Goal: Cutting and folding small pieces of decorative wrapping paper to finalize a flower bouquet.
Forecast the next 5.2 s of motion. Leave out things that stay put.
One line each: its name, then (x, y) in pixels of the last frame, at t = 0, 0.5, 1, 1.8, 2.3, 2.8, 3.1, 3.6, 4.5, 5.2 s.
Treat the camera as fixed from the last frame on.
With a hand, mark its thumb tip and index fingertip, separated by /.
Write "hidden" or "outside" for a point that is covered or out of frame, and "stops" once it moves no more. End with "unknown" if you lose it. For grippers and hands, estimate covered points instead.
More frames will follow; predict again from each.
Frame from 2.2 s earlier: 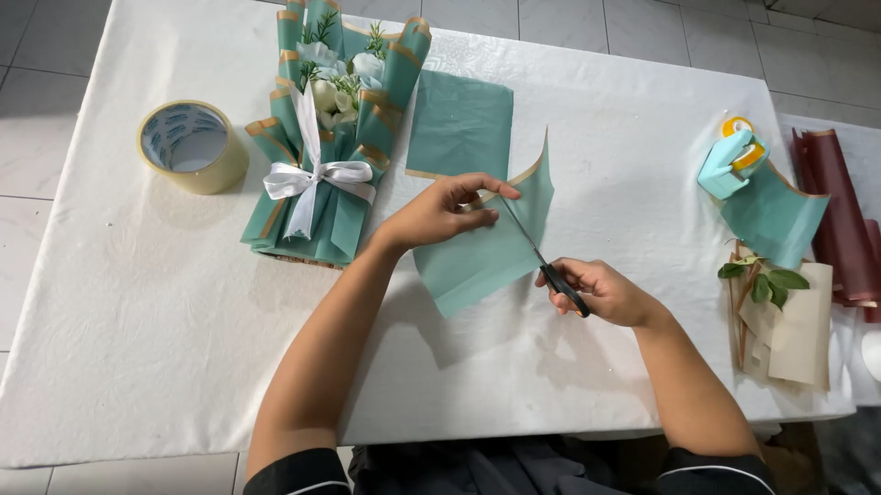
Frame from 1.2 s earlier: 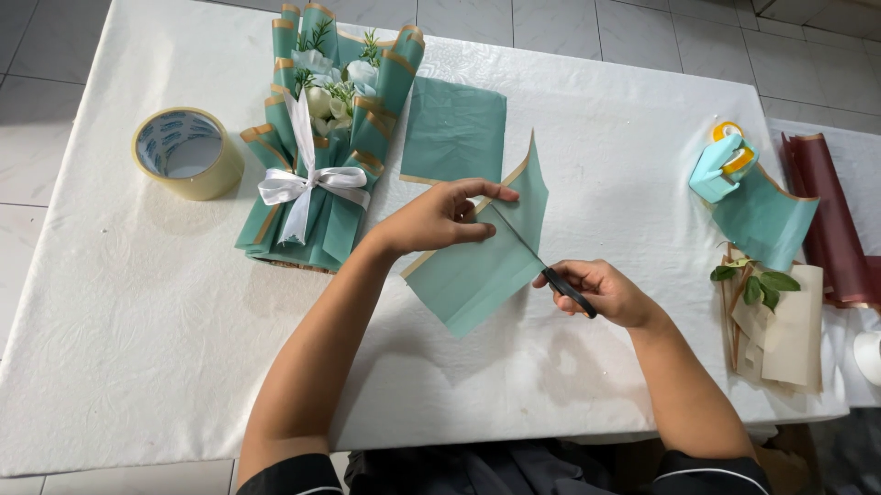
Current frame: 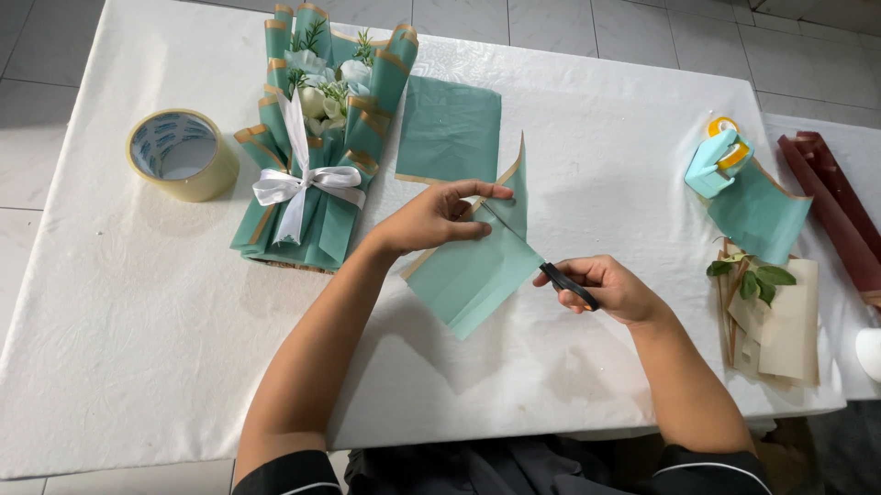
black and orange scissors: (546, 268) (551, 271) (550, 273) (550, 275) (551, 270) (546, 269) (546, 268) (545, 267) (530, 266) (647, 241)
gold-edged teal paper rectangle: (468, 281) (477, 288) (478, 288) (482, 296) (484, 290) (488, 291) (488, 291) (492, 297) (484, 314) (479, 295)
small gold-edged teal paper square: hidden hidden hidden hidden hidden hidden hidden (563, 225) (562, 240) (527, 207)
left hand: (481, 229)/(502, 198) (494, 243)/(516, 205) (492, 244)/(512, 203) (495, 258)/(513, 209) (496, 258)/(514, 205) (496, 263)/(515, 213) (494, 264)/(511, 213) (499, 265)/(516, 217) (499, 286)/(524, 245) (491, 220)/(491, 195)
right hand: (558, 300)/(542, 285) (557, 300)/(544, 288) (558, 302)/(541, 284) (557, 303)/(541, 287) (559, 302)/(542, 286) (554, 299)/(539, 289) (552, 298)/(541, 291) (549, 297)/(545, 292) (537, 296)/(531, 289) (650, 276)/(668, 271)

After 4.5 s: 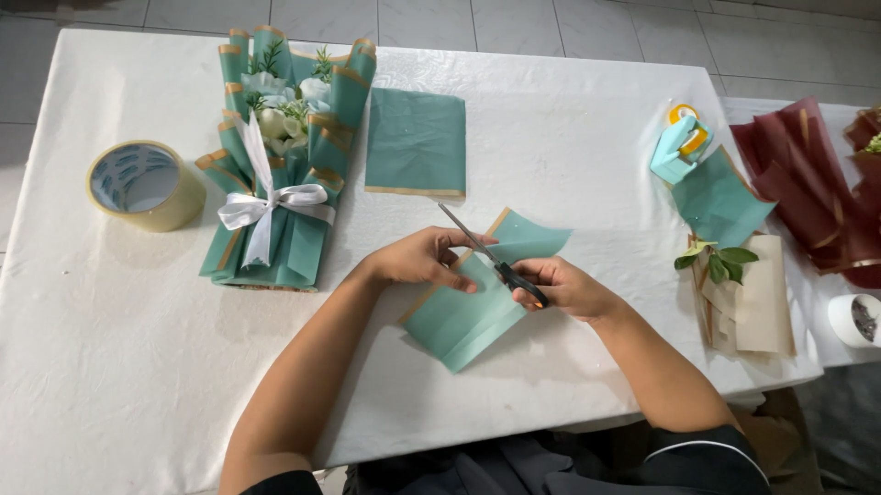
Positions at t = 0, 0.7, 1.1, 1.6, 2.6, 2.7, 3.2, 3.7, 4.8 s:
black and orange scissors: (501, 267) (616, 232) (597, 230) stops
gold-edged teal paper rectangle: (461, 319) (457, 300) (460, 302) (460, 307) (452, 321) stops
small gold-edged teal paper square: (530, 239) (495, 209) (506, 217) (534, 264) (522, 264) stops
left hand: (472, 290)/(494, 246) (461, 225)/(459, 200) (474, 235)/(488, 216) (501, 265)/(510, 252) (479, 278)/(506, 256) (480, 279)/(505, 256) (501, 291)/(509, 256) stops
right hand: (511, 296)/(505, 289) (623, 265)/(640, 259) (537, 257)/(560, 200) (531, 253)/(552, 209) (541, 244)/(526, 212) (539, 243)/(521, 205) (536, 243)/(508, 207) (538, 246)/(504, 216) (538, 244)/(508, 235)

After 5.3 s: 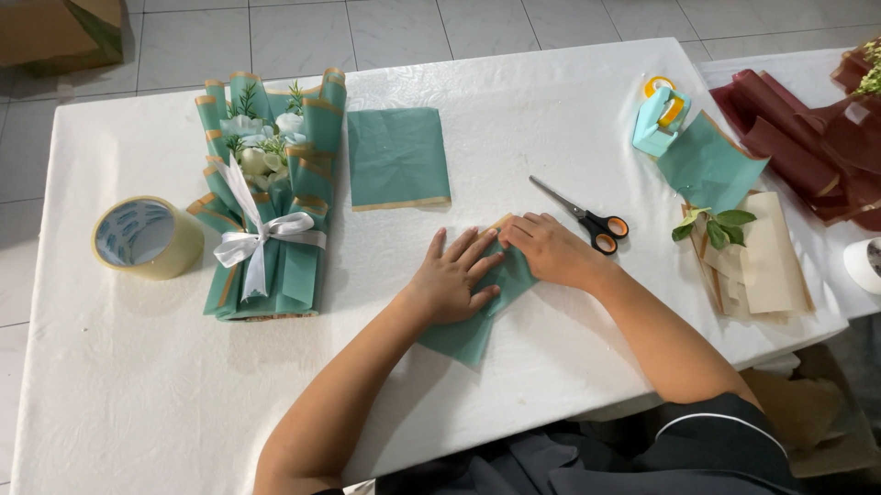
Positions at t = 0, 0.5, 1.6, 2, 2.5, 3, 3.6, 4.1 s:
gold-edged teal paper rectangle: (458, 330) (460, 329) (452, 308) (454, 292) (485, 188) (492, 231) (497, 236) (500, 242)
small gold-edged teal paper square: (512, 267) (514, 270) (501, 231) (494, 214) (503, 144) stops
left hand: (499, 289)/(501, 257) (498, 289)/(501, 256) (486, 270)/(487, 234) (470, 252)/(482, 210) (449, 210)/(429, 187) (465, 219)/(452, 199) (458, 231)/(464, 226) (451, 230)/(466, 212)
right hand: (524, 242)/(510, 247) (522, 246)/(513, 249) (484, 321)/(464, 313) (478, 388)/(437, 357) (505, 254)/(507, 222) (519, 226)/(524, 218) (469, 311)/(466, 277) (511, 240)/(506, 224)

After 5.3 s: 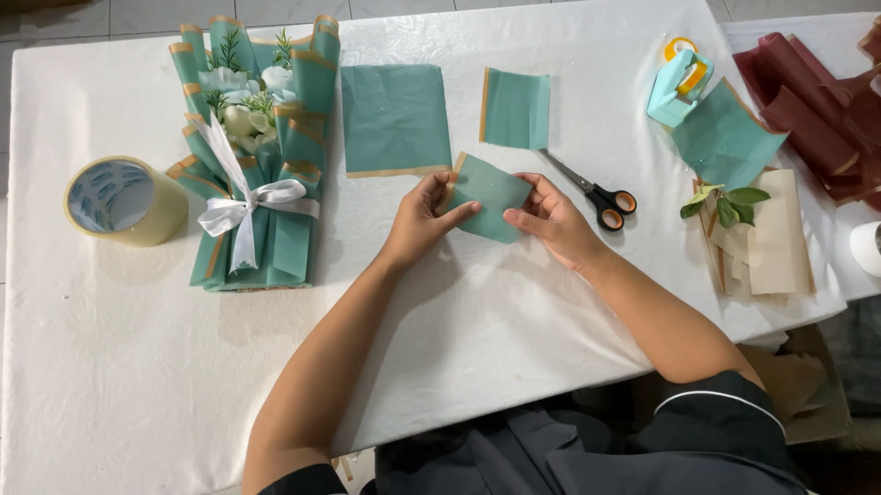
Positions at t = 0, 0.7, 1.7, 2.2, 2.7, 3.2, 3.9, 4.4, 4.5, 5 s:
gold-edged teal paper rectangle: (487, 198) (491, 205) (483, 255) (488, 244) (483, 251) (480, 238) (496, 198) (498, 195) (499, 196) (508, 192)
left hand: (476, 207)/(460, 185) (478, 209)/(457, 187) (481, 231)/(468, 177) (474, 224)/(466, 183) (478, 217)/(474, 186) (464, 209)/(461, 172) (457, 196)/(467, 186) (451, 190)/(463, 179) (452, 191)/(454, 157) (475, 205)/(446, 149)
right hand: (509, 218)/(511, 181) (505, 220)/(508, 193) (495, 230)/(504, 201) (562, 167)/(558, 163) (510, 217)/(509, 221) (513, 214)/(516, 216) (542, 200)/(545, 186) (538, 210)/(529, 200) (536, 211)/(534, 204) (540, 201)/(567, 159)

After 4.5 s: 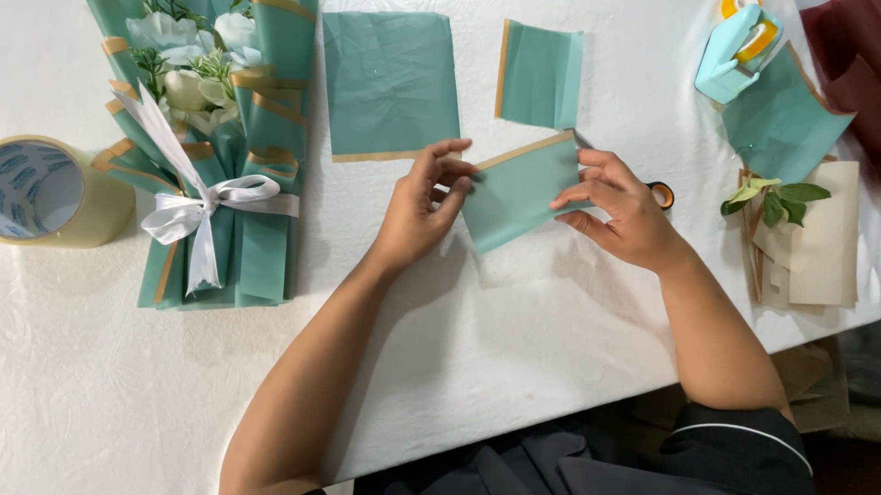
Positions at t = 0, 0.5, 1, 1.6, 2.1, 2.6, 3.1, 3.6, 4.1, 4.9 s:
gold-edged teal paper rectangle: (519, 193) (530, 189) (525, 171) (506, 196) (519, 192) (527, 186) (533, 186) (538, 187) (535, 183) (532, 181)
left hand: (462, 185)/(466, 143) (491, 206)/(456, 133) (507, 221)/(463, 142) (537, 225)/(530, 211) (493, 184)/(490, 179) (493, 180)/(491, 180) (485, 182)/(490, 181) (484, 183)/(489, 183) (484, 180)/(484, 184) (481, 179)/(482, 181)
right hand: (561, 211)/(559, 202) (567, 200)/(606, 148) (564, 193)/(575, 181) (569, 224)/(567, 189) (557, 207)/(569, 211) (573, 192)/(581, 202) (588, 188)/(591, 203) (592, 180)/(603, 206) (591, 172)/(595, 199) (583, 174)/(592, 198)

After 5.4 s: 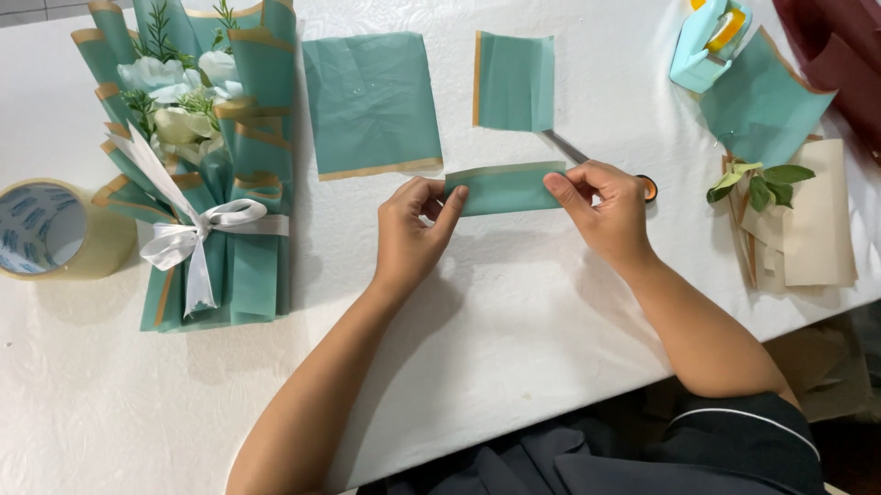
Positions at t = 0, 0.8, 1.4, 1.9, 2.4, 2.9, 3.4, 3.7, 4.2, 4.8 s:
gold-edged teal paper rectangle: (505, 190) (486, 213) (488, 212) (485, 209) (484, 212) (487, 216) (490, 215) (491, 212) (489, 216) (485, 208)
left hand: (462, 192)/(456, 198) (452, 223)/(449, 183) (472, 242)/(478, 227) (466, 250)/(478, 235) (453, 241)/(468, 234) (437, 236)/(446, 242) (428, 238)/(432, 249) (436, 254)/(466, 232) (430, 263)/(457, 245) (451, 230)/(447, 223)
right hand: (547, 175)/(562, 200) (523, 206)/(539, 188) (516, 211)/(500, 218) (517, 214)/(496, 230) (517, 214)/(495, 233) (545, 206)/(517, 230) (565, 206)/(560, 226) (543, 221)/(489, 219) (576, 222)/(531, 226) (523, 208)/(520, 208)

